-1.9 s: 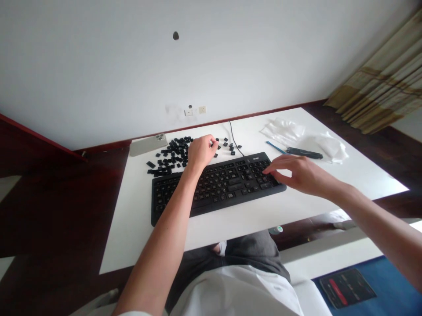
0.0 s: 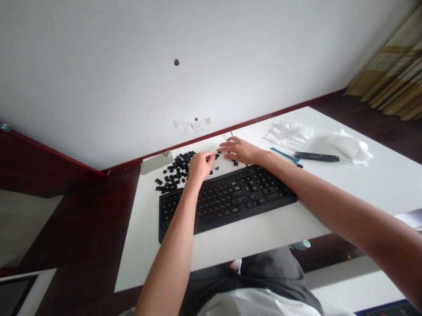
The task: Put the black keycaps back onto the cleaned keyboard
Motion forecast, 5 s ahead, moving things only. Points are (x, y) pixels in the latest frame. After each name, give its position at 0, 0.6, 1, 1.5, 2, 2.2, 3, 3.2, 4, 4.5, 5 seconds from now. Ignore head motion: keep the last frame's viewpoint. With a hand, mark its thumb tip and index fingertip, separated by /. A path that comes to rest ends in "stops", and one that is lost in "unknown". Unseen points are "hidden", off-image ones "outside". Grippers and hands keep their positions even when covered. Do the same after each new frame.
small black keycap: (216, 155) (211, 149) (211, 149) (218, 151) (232, 143) (231, 143) (230, 149) (229, 150) (229, 150) hidden hidden
small black keycap: hidden hidden hidden hidden hidden hidden hidden (209, 148) (217, 147) (227, 145) (228, 149)
left hand: (214, 156)/(217, 157) (210, 144)/(214, 145) (211, 145)/(213, 146) (218, 150)/(220, 148) (215, 157)/(217, 157) (217, 158)/(217, 157) (215, 152)/(220, 155) (214, 148)/(218, 150) (219, 153)/(222, 149) (228, 149)/(234, 137) (209, 158)/(212, 159)
right hand: (225, 155)/(217, 152) (226, 159)/(222, 160) (224, 156)/(219, 152) (220, 155)/(220, 153) (233, 145)/(231, 144) (233, 144)/(231, 145) (233, 150)/(230, 149) (231, 148)/(230, 147) (232, 143)/(230, 144) (232, 148)/(231, 144) (229, 154)/(227, 146)

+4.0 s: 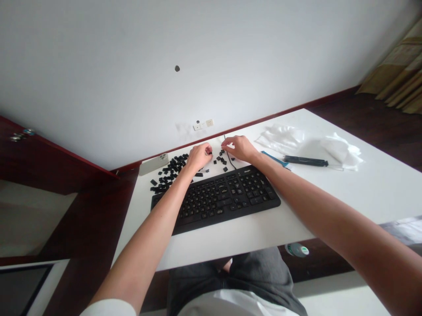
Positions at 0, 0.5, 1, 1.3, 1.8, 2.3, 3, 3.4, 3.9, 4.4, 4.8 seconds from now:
small black keycap: (209, 151) (215, 149) (216, 153) (217, 152) (218, 156) (218, 161) (216, 167) (232, 148) (231, 152) stops
small black keycap: hidden hidden hidden (202, 162) (209, 157) (209, 165) (210, 166) (210, 166) (201, 163) (210, 170) (211, 170)
left hand: (211, 156)/(213, 153) (216, 153)/(222, 141) (200, 161)/(204, 162) (204, 163)/(206, 164) (210, 161)/(213, 156) (211, 167)/(212, 162) (211, 168)/(211, 162) (211, 168)/(211, 163) (203, 166)/(201, 162) (210, 173)/(210, 169) (213, 174)/(211, 170)
right hand: (223, 147)/(221, 148) (218, 152)/(219, 148) (217, 158)/(217, 150) (218, 157)/(216, 150) (220, 160)/(215, 153) (222, 164)/(214, 155) (219, 171)/(214, 162) (229, 148)/(231, 146) (232, 152)/(230, 151) stops

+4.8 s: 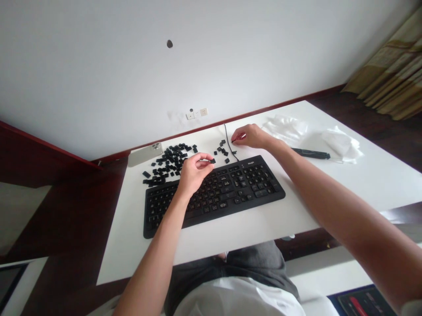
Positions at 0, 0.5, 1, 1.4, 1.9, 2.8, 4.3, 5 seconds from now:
small black keycap: (213, 162) (216, 164) (208, 161) (213, 154) (213, 150) (239, 130) hidden (236, 138)
small black keycap: hidden hidden hidden hidden hidden hidden (204, 150) (235, 128)
left hand: (215, 166)/(213, 161) (216, 167)/(218, 156) (208, 164)/(210, 157) (211, 157)/(210, 140) (213, 154)/(210, 135) (202, 157)/(204, 156) (204, 148)/(205, 151) (198, 159)/(198, 159)
right hand: (235, 143)/(233, 142) (235, 143)/(232, 141) (235, 144)/(231, 141) (222, 147)/(221, 145) (219, 151)/(213, 149) (238, 132)/(241, 131) (205, 157)/(205, 148) (237, 132)/(236, 128)

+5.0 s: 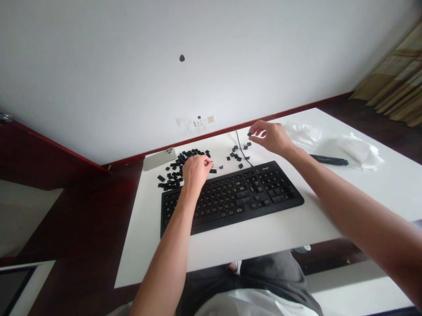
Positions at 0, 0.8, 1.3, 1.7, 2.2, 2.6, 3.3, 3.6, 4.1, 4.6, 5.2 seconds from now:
small black keycap: (249, 134) (254, 145) stops
small black keycap: hidden (216, 159) (221, 157) (246, 134) (259, 142) hidden hidden hidden hidden hidden (259, 143)
small black keycap: hidden hidden hidden hidden hidden hidden (231, 155) (234, 150) (234, 151) (254, 150) (259, 156)
left hand: (211, 164)/(212, 164) (215, 158)/(215, 155) (221, 157)/(221, 151) (209, 154)/(210, 151) (211, 164)/(215, 161) (211, 165)/(216, 165) (209, 164)/(213, 163) stops
right hand: (250, 138)/(249, 134) (253, 142)/(252, 139) (226, 160)/(220, 155) (248, 139)/(245, 137) (261, 144)/(260, 144) (238, 150)/(233, 149) (231, 154)/(227, 154) (234, 150)/(233, 148) (238, 157)/(234, 149) (258, 150)/(254, 149) (266, 153)/(263, 150)

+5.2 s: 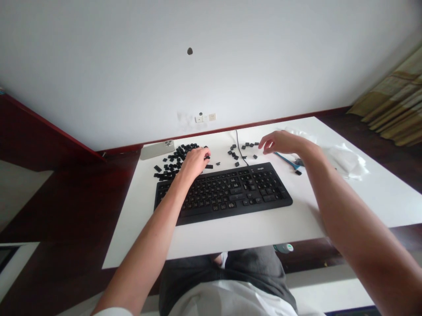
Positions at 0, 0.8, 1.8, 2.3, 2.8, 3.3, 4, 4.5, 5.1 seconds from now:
small black keycap: hidden hidden (227, 153) (241, 141) (253, 149) hidden hidden hidden hidden
small black keycap: hidden hidden hidden hidden (208, 156) (222, 152) (244, 149) (240, 148) hidden
left hand: (208, 161)/(211, 158) (204, 159)/(210, 159) (224, 152)/(223, 137) (209, 155)/(212, 151) (212, 158)/(214, 156) (223, 152)/(225, 149) (196, 154)/(197, 153) (189, 165)/(188, 168) (193, 172)/(195, 174)
right hand: (262, 154)/(260, 151) (251, 152)/(249, 154) (228, 158)/(225, 152) (243, 144)/(237, 143) (256, 152)/(252, 150) (240, 145)/(236, 140) (244, 151)/(243, 149) (239, 148)/(238, 148) (218, 165)/(217, 166)

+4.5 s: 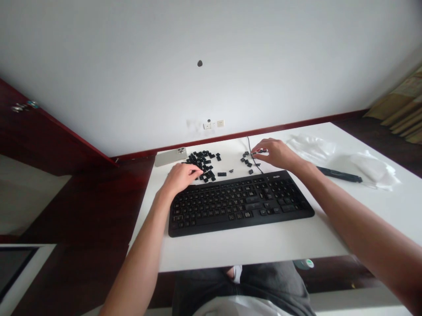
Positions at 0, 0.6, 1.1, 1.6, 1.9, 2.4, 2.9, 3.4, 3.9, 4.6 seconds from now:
wide black keycap: (222, 174) (222, 174) (222, 174) (221, 174) (232, 153) (294, 184) (304, 252) (331, 224) (314, 184) (310, 180)
left hand: (202, 172)/(201, 175) (206, 180)/(208, 182) (207, 176)/(207, 178) (208, 176)/(208, 178) (211, 177)/(211, 180) (215, 180)/(217, 182) (216, 179)/(216, 181) (217, 180)/(218, 182) stops
right hand: (253, 156)/(251, 156) (231, 173)/(230, 173) (234, 170)/(231, 168) (225, 175)/(223, 172) (239, 155)/(229, 153) (293, 180)/(290, 182) (303, 241)/(301, 232) (328, 222)/(317, 223) (303, 183)/(308, 182) (305, 182)/(305, 180)

